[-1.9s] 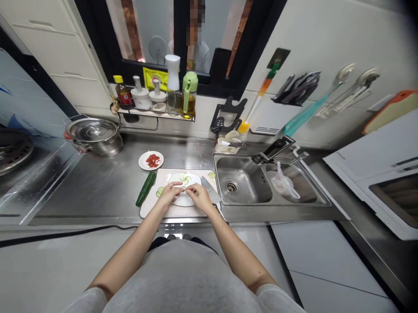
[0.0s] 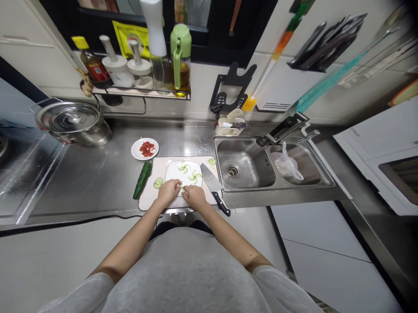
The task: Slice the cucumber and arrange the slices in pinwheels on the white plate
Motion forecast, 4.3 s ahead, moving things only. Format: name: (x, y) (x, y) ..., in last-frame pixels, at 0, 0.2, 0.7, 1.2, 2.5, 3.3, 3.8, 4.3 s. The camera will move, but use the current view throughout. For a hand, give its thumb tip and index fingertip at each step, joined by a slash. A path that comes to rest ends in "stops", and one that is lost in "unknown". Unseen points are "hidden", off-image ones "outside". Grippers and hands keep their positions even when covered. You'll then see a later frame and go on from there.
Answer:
halved cucumber slice: (159, 182) (159, 182) (159, 182) (159, 182) (161, 181) (161, 185) (170, 182) (180, 183)
left hand: (178, 187)/(181, 185) (178, 187)/(181, 185) (178, 187)/(180, 185) (166, 188)/(163, 192) (159, 183)/(158, 179) (161, 183)/(158, 184) (169, 181)/(165, 182) (177, 179)/(176, 180)
right hand: (183, 193)/(185, 190) (183, 192)/(184, 190) (185, 191)/(185, 189) (203, 190)/(204, 193) (203, 189)/(202, 192) (200, 189)/(200, 192) (193, 183)/(193, 186) (182, 178)/(183, 180)

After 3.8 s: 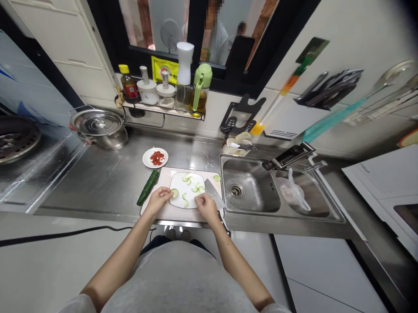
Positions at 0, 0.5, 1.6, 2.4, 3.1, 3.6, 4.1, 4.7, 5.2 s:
halved cucumber slice: (174, 193) (185, 195) (185, 190) (184, 194) (184, 197) stops
left hand: (174, 192)/(170, 192) (183, 192)/(181, 191) (185, 193)/(182, 183) (183, 197)/(181, 190) (181, 201)/(181, 198) (181, 200)/(181, 197) stops
right hand: (196, 198)/(196, 200) (188, 191)/(188, 193) (189, 194)/(189, 196) (188, 195)/(190, 197) (188, 199)/(189, 198) (188, 198)/(189, 196) (189, 198)/(190, 197) (195, 199)/(197, 198) (195, 200)/(196, 200)

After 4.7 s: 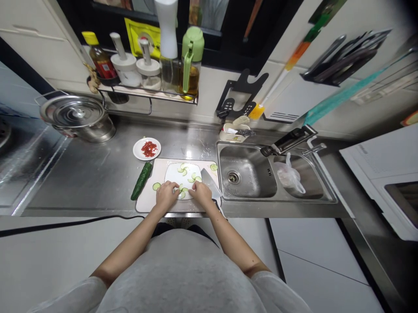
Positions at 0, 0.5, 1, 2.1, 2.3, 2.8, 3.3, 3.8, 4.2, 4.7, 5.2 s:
halved cucumber slice: (156, 186) (156, 186) (156, 186) (160, 185) (160, 185) (160, 186) (178, 187) (180, 170) (176, 170) (172, 169) (172, 175)
left hand: (178, 189)/(178, 188) (177, 189)/(177, 188) (148, 185)/(149, 183) (159, 186)/(160, 185) (159, 186)/(160, 184) (158, 186)/(161, 187) (179, 185)/(177, 181) (175, 166)/(177, 171) (177, 166)/(176, 168) (173, 170)/(169, 164) (169, 176)/(170, 170)
right hand: (191, 190)/(193, 189) (191, 191)/(192, 190) (206, 188)/(206, 191) (210, 185)/(210, 190) (210, 185)/(209, 190) (206, 185)/(205, 189) (182, 189)/(179, 189) (183, 168)/(184, 169) (179, 171)/(180, 172) (178, 173)/(176, 175) (175, 179)/(174, 181)

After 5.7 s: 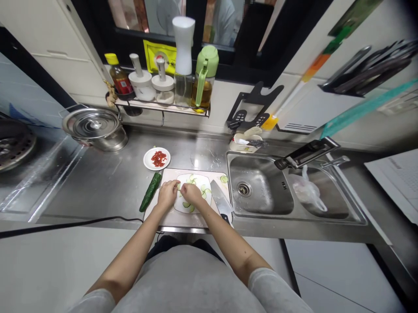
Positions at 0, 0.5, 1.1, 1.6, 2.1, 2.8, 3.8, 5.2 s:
halved cucumber slice: hidden hidden hidden hidden hidden (165, 199) (169, 203) (182, 200)
left hand: (176, 188)/(180, 183) (176, 187)/(179, 184) (176, 187)/(179, 184) (177, 187)/(180, 184) (177, 187)/(180, 184) (160, 189)/(162, 184) (169, 199)/(168, 197) (183, 203)/(182, 194)
right hand: (183, 189)/(182, 191) (182, 189)/(182, 189) (182, 189)/(182, 190) (182, 189)/(182, 190) (182, 191)/(180, 189) (214, 186)/(212, 183) (216, 206)/(213, 205) (189, 203)/(188, 204)

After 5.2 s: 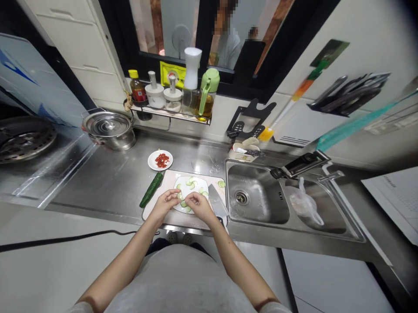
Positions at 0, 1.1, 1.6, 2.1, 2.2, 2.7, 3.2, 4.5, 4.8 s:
halved cucumber slice: (180, 197) (178, 190) (178, 190) (178, 190) (178, 190) (177, 189) (180, 189) stops
left hand: (181, 198)/(181, 191) (176, 191)/(176, 189) (176, 191)/(177, 186) (178, 191)/(179, 188) (178, 191)/(179, 188) (178, 190)/(179, 187) (175, 191)/(178, 189) (154, 158)/(156, 157) (155, 159)/(156, 157)
right hand: (187, 199)/(186, 201) (183, 188)/(181, 189) (182, 187)/(182, 187) (182, 187)/(182, 188) (182, 186)/(182, 188) (185, 185)/(185, 186) (190, 190)/(186, 188) (203, 200)/(200, 200) (205, 202)/(202, 201)

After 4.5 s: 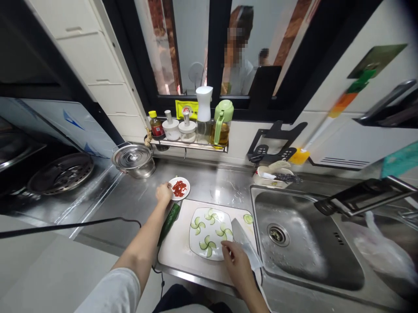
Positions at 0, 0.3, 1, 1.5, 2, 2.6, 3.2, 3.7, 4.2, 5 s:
small red chili piece: hidden (173, 187) (177, 184) (190, 198) (209, 222) (208, 213) (210, 214) stops
left hand: (170, 187)/(172, 185) (171, 188)/(172, 186) (176, 182)/(175, 184) (191, 199)/(191, 200) (208, 224)/(208, 225) (205, 212)/(206, 211) (208, 214)/(208, 213) (209, 215)/(209, 213) (208, 214)/(209, 212) (176, 195)/(176, 194)
right hand: (224, 247)/(220, 244) (227, 248)/(223, 246) (226, 244)/(222, 242) (223, 234)/(220, 233) (212, 225)/(209, 227) (214, 216)/(212, 218) (213, 215)/(213, 218) (214, 216)/(213, 217) (214, 216)/(213, 217) (230, 227)/(228, 229)

